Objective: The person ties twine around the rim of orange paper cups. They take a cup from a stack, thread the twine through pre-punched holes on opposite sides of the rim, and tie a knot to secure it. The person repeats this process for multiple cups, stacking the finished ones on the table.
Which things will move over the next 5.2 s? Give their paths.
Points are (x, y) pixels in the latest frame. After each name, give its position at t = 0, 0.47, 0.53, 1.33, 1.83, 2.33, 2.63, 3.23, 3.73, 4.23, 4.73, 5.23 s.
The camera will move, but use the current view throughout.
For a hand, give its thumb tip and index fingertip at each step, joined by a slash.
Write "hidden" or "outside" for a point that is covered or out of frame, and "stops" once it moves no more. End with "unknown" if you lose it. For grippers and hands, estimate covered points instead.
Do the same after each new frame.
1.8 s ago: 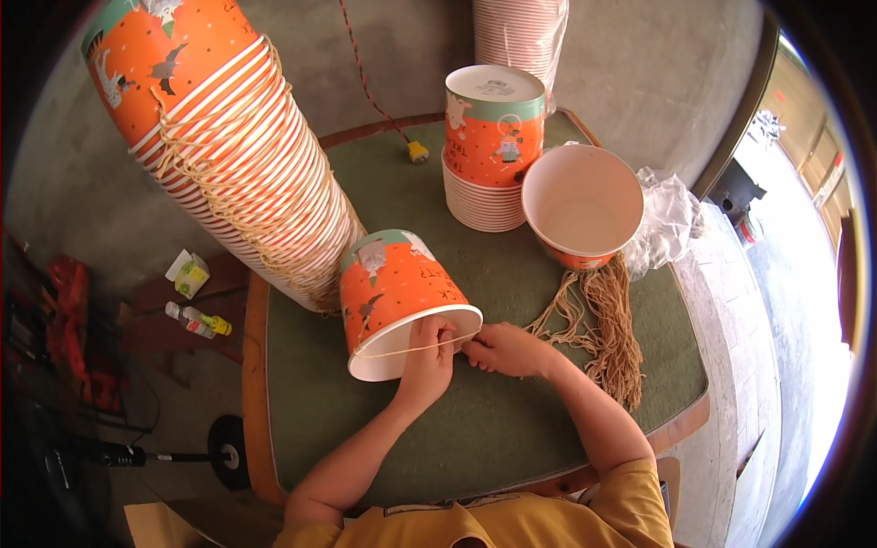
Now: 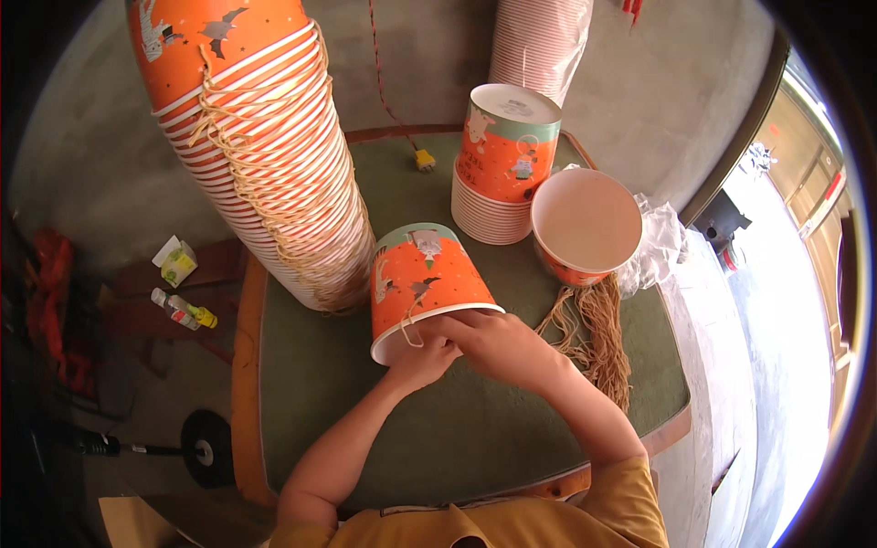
left hand: (466, 345)/(459, 336) (474, 343)/(467, 338) (473, 343)/(466, 338) (467, 346)/(467, 340) (459, 350)/(463, 341) (459, 342)/(457, 332) (463, 345)/(459, 336) (452, 333)/(448, 331) (448, 328)/(445, 326) (453, 326)/(451, 331) (461, 344)/(457, 336) (461, 355)/(459, 346)
right hand: (462, 342)/(436, 321) (485, 347)/(488, 334) (483, 346)/(489, 339) (478, 357)/(478, 345) (480, 354)/(474, 346) (479, 350)/(481, 334) (476, 351)/(481, 343) (474, 355)/(486, 349) (475, 360)/(485, 355) (473, 366)/(481, 360) (474, 363)/(484, 357) (473, 355)/(479, 342)

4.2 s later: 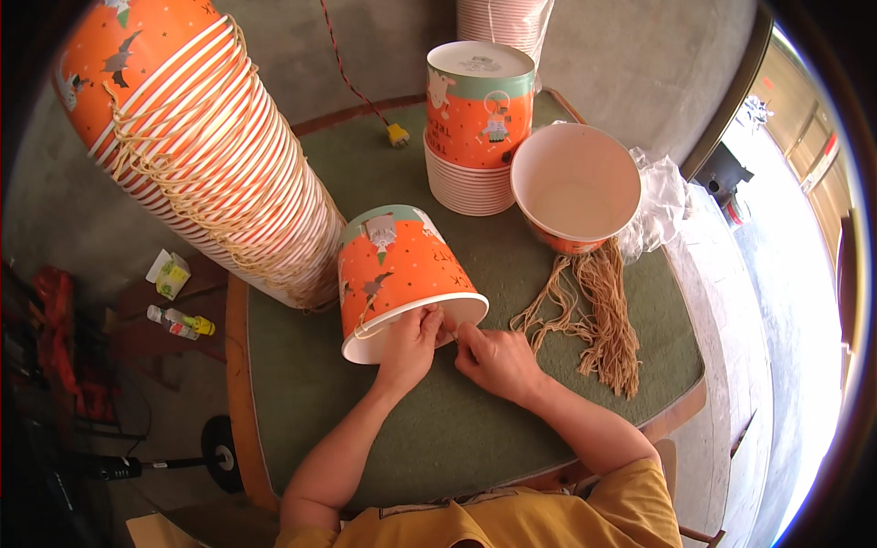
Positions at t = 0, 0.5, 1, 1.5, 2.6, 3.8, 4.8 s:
piece of tan twine: (386, 326) (392, 331) (394, 333) (383, 339) (407, 325) (421, 322) (415, 318)
left hand: (437, 310)/(437, 315) (448, 328)/(443, 320) (449, 340)/(445, 332) (439, 344)/(436, 335) (438, 342)/(436, 331) (438, 341)/(439, 330) (435, 334)/(434, 326)
right hand: (464, 351)/(472, 344) (464, 347)/(473, 340) (461, 340)/(464, 326) (459, 352)/(450, 319) (454, 342)/(460, 334) (451, 341)/(460, 336) (451, 340)/(452, 333)

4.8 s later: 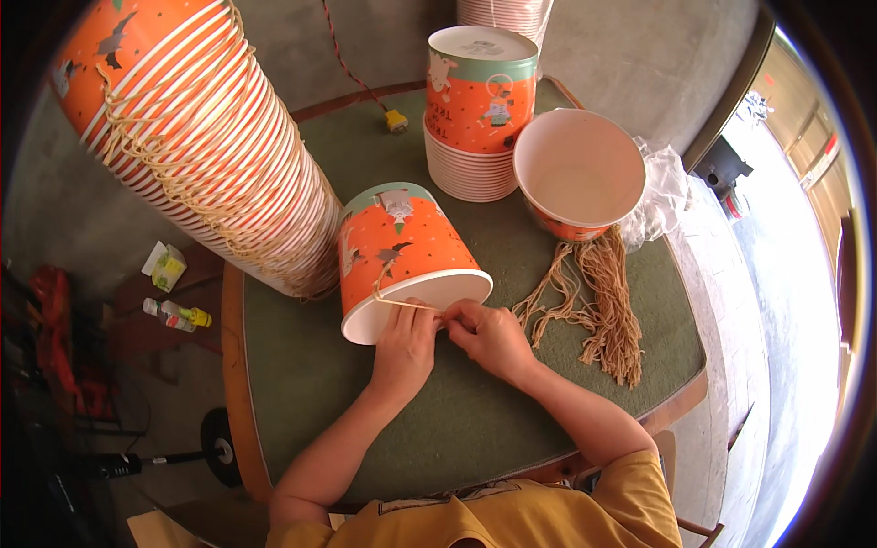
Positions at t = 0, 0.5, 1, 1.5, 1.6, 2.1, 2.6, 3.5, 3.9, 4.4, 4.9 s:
orange paper cup: (407, 260) (412, 257) (418, 255) (412, 255) (412, 256) (414, 255) (400, 260) (395, 262) (400, 259) (381, 281) (395, 283)
piece of tan twine: (415, 306) (421, 301) (427, 300) (420, 304) (418, 305) (419, 304) (405, 313) (397, 319) (400, 312) (387, 288) (441, 282)
left hand: (436, 322)/(434, 314) (434, 332)/(433, 323) (438, 328)/(434, 322) (435, 332)/(431, 324) (433, 337)/(430, 327) (436, 333)/(432, 325) (430, 335)/(429, 327) (425, 324)/(422, 320) (425, 323)/(421, 320) (401, 326)/(390, 331) (422, 353)/(403, 351)
right hand: (452, 327)/(452, 321) (453, 324)/(453, 320) (454, 324)/(454, 323) (450, 326)/(451, 326) (450, 326)/(451, 325) (450, 324)/(453, 324) (458, 339)/(462, 328) (459, 347)/(448, 334) (453, 347)/(446, 337) (433, 369)/(421, 373) (482, 334)/(477, 315)

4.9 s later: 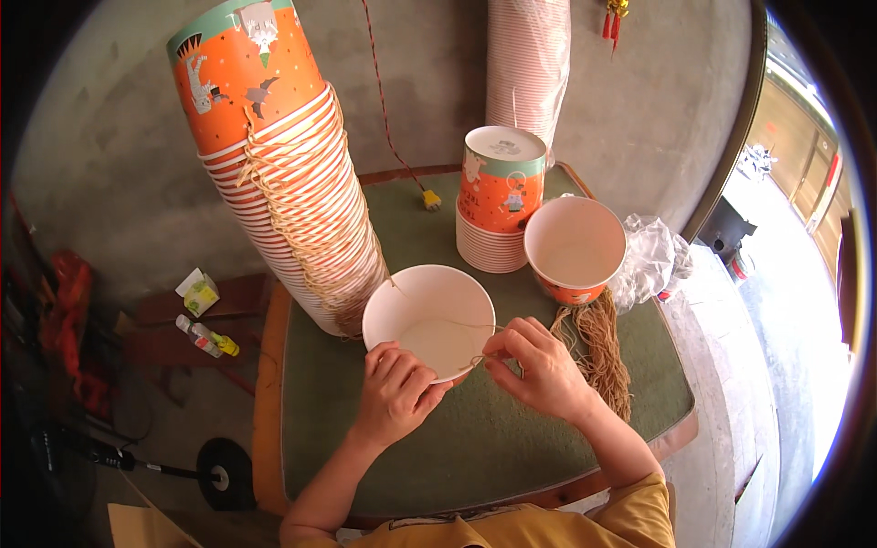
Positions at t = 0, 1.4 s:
piece of tan twine: (466, 325) (495, 312)

